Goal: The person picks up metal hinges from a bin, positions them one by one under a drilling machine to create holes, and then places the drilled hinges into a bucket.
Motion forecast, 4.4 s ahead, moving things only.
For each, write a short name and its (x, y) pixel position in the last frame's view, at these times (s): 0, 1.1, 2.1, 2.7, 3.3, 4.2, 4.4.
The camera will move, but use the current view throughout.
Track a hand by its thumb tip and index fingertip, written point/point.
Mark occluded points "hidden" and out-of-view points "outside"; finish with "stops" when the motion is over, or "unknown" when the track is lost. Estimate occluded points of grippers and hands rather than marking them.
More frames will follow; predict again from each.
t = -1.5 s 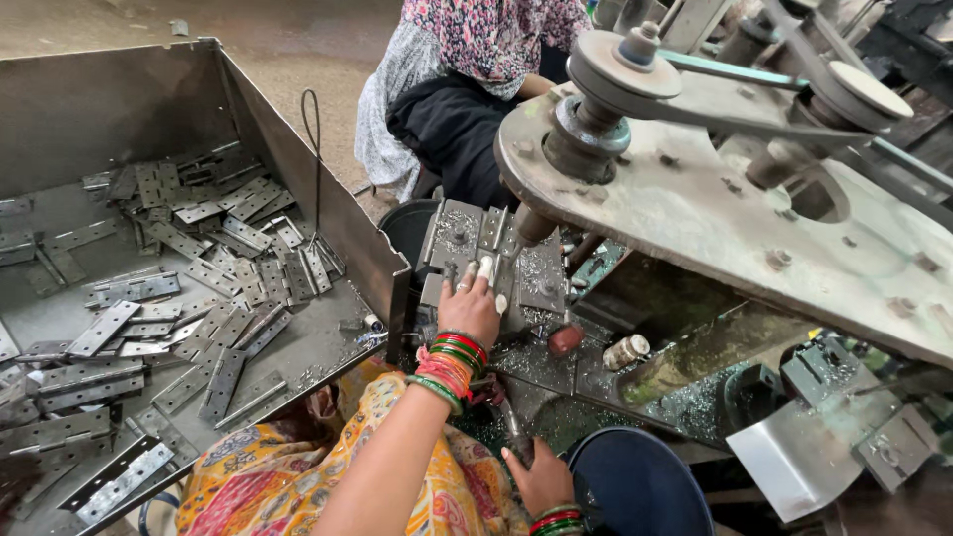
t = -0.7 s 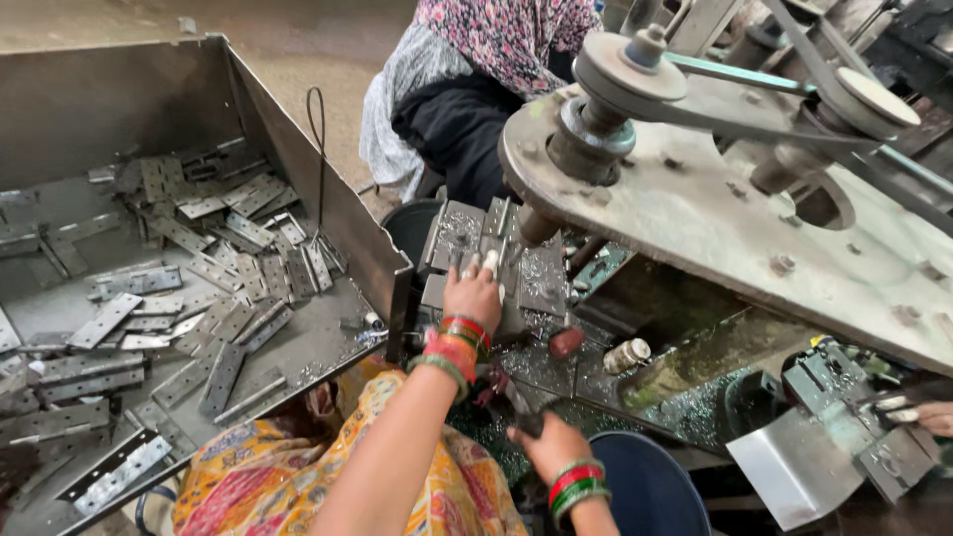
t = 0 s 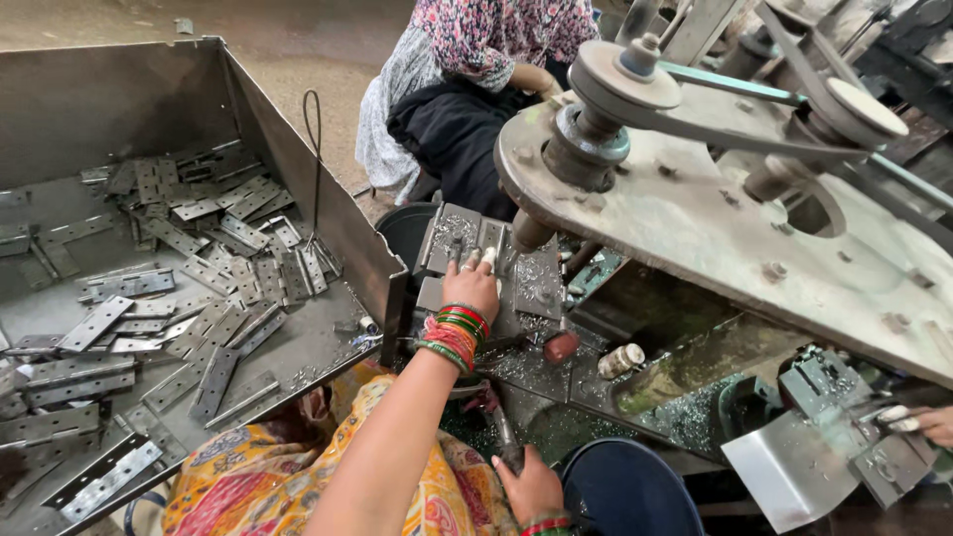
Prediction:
drill press lever handle: (511, 451) (519, 429) (517, 449) (522, 429) (520, 435) (542, 434) (526, 440)
steel hinge: (490, 244) (486, 294) (484, 285) (488, 265) (489, 248) stops
steel hinge: (104, 476) (104, 476) (104, 476) (104, 476) (104, 476) (69, 490) (154, 401)
left hand: (487, 286)/(488, 285) (492, 316)/(495, 300) (489, 313)/(485, 302) (485, 301)/(485, 297) (488, 291)/(488, 288) (92, 485)/(94, 475) (165, 424)/(170, 403)
right hand: (495, 455)/(518, 456) (501, 439)/(530, 440) (500, 453)/(526, 449) (504, 443)/(529, 443) (499, 450)/(523, 452) (521, 437)/(536, 432) (509, 449)/(536, 445)

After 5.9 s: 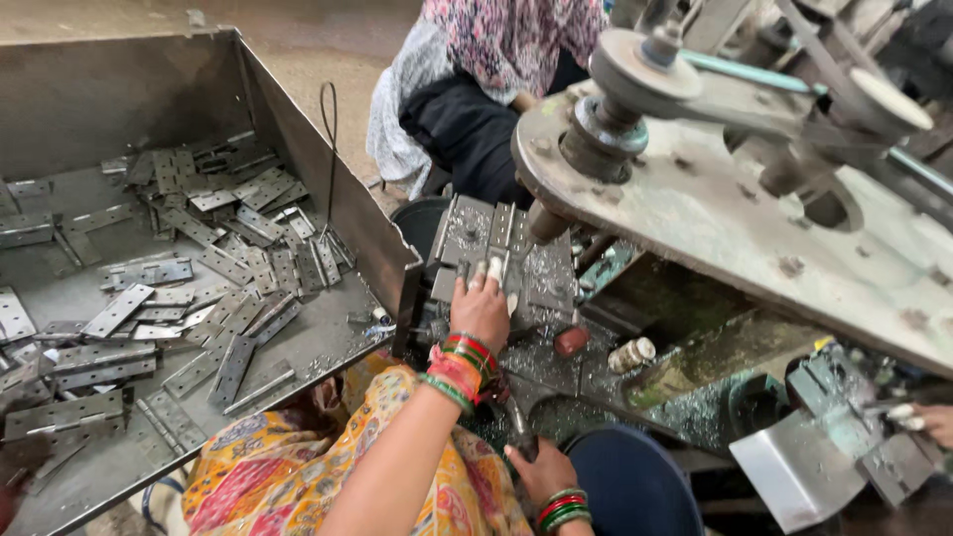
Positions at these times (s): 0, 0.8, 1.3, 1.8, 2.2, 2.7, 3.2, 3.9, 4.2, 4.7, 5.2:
drill press lever handle: (524, 441) (522, 437) (525, 430) (526, 424) (532, 420) (529, 419) (530, 422) (534, 411) (522, 446) stops
steel hinge: (496, 272) (497, 255) (502, 251) (501, 240) (498, 259) (499, 304) (498, 296) (497, 281) (496, 277) (505, 264) (506, 247)
left hand: (500, 304)/(495, 297) (494, 287)/(493, 284) (495, 289)/(494, 284) (497, 281)/(497, 279) (496, 307)/(497, 305) (514, 328)/(517, 319) (490, 340)/(483, 316) (498, 315)/(493, 307) (497, 310)/(494, 303) (499, 294)/(498, 289) (499, 289)/(499, 283)

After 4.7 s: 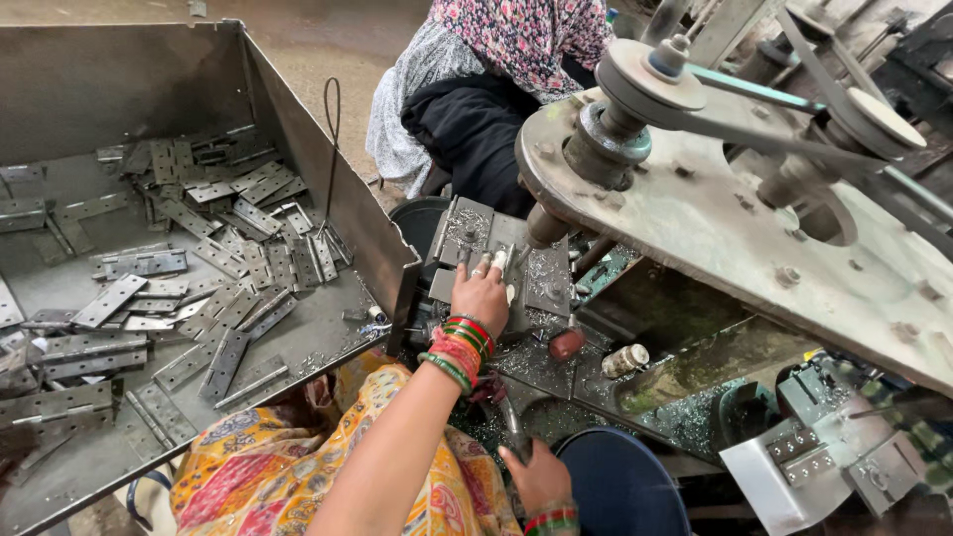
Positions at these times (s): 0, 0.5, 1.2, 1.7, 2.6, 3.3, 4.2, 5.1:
drill press lever handle: (518, 444) (518, 442) (520, 433) (530, 426) (526, 428) (523, 441) (530, 419) (525, 429)
steel hinge: (505, 264) (506, 247) (509, 250) (507, 244) (507, 244) (507, 244) (507, 244) (511, 221)
steel hinge: (223, 363) (223, 363) (223, 363) (171, 369) (200, 353) (239, 330) (496, 283) (500, 265)
left hand: (499, 294)/(497, 289) (498, 289)/(498, 283) (492, 317)/(491, 310) (212, 365)/(204, 354) (225, 367)/(218, 353) (245, 350)/(216, 325) (497, 317)/(490, 306) (494, 296)/(491, 292)
right hand: (502, 447)/(531, 446) (502, 444)/(527, 448) (505, 440)/(527, 443) (512, 435)/(532, 437) (508, 435)/(533, 449) (506, 449)/(529, 455) (513, 430)/(542, 435) (505, 434)/(536, 434)

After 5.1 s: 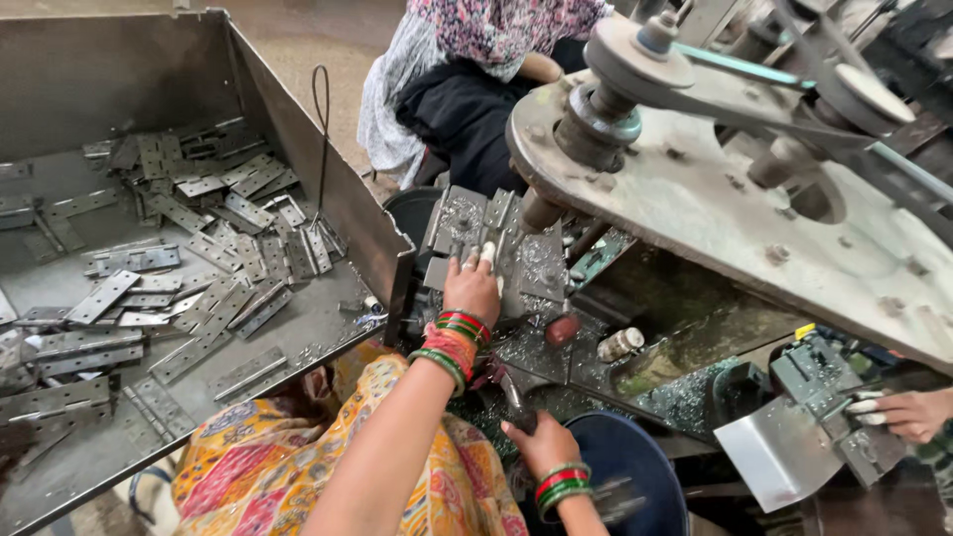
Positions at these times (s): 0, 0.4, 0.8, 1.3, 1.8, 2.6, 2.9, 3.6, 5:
steel hinge: (494, 253) (494, 249) (498, 244) (498, 230) (490, 263) (495, 286) (476, 286) (493, 275) (498, 250)
left hand: (490, 285)/(487, 281) (495, 285)/(493, 282) (488, 275)/(489, 271) (488, 268)/(491, 267) (486, 312)/(484, 310) (482, 310)/(484, 288) (488, 337)/(483, 310) (493, 305)/(488, 295) (494, 287)/(490, 283)

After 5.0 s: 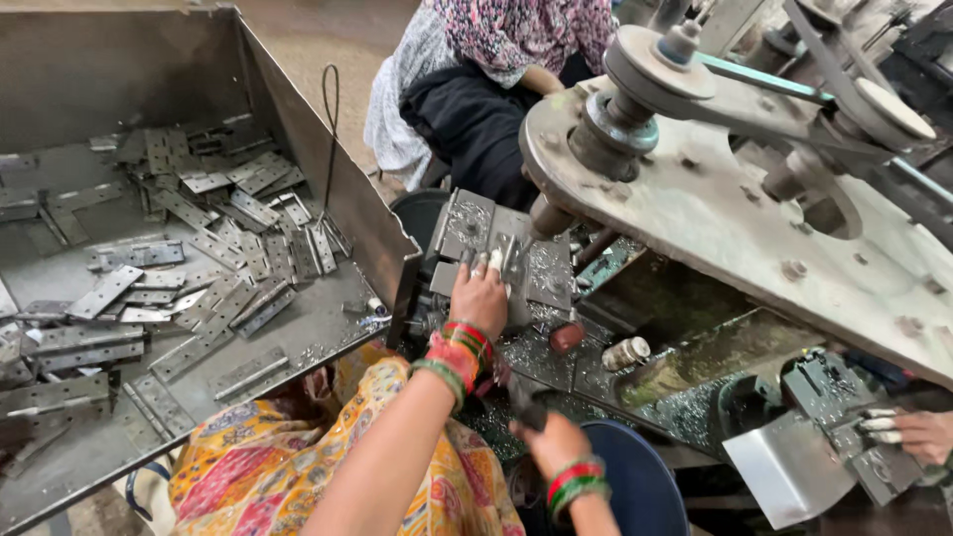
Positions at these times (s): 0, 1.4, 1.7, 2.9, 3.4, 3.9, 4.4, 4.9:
drill press lever handle: (530, 414) (541, 430) (540, 432) (532, 417) (527, 430) (530, 426) (529, 421) (532, 412)
steel hinge: (505, 255) (504, 239) (504, 239) (504, 239) (509, 223) (512, 217) stops
steel hinge: (265, 310) (248, 309) (257, 306) (494, 282) (498, 269) (503, 261) (504, 259) (503, 247)
left hand: (500, 292)/(496, 288) (260, 326)/(239, 309) (259, 317)/(254, 320) (499, 312)/(492, 299) (503, 298)/(493, 279) (504, 290)/(499, 282) (500, 291)/(495, 283) (497, 287)/(496, 283)
right hand: (512, 425)/(539, 428) (521, 438)/(544, 445) (521, 440)/(542, 448) (513, 425)/(536, 433) stops

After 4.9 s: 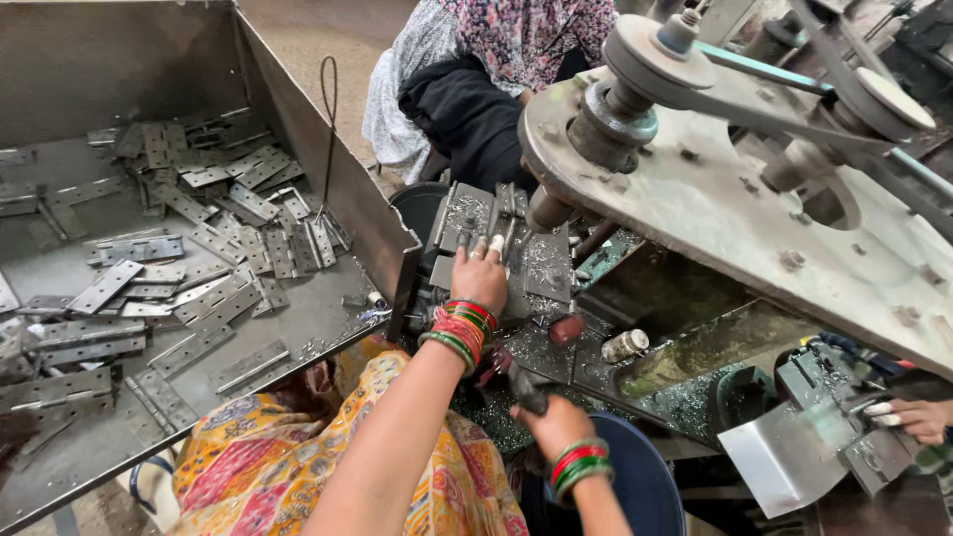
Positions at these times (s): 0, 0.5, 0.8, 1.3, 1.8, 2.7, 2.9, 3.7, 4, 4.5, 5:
drill press lever handle: (532, 400) (528, 399) (518, 420) (529, 404) (527, 407) (524, 404) (528, 405) (520, 427) (521, 423) (518, 434) (545, 411)
steel hinge: (503, 237) (503, 226) (500, 218) (498, 310) (500, 278) (495, 260) (499, 260) (498, 244) (498, 241) (507, 228) (499, 232)
left hand: (497, 277)/(496, 272) (496, 268)/(495, 265) (494, 260)/(495, 259) (505, 337)/(509, 316) (488, 294)/(486, 272) (501, 283)/(491, 265) (501, 286)/(495, 269) (495, 283)/(493, 272) (494, 277)/(493, 271) (500, 277)/(500, 274) (280, 317)/(278, 300)

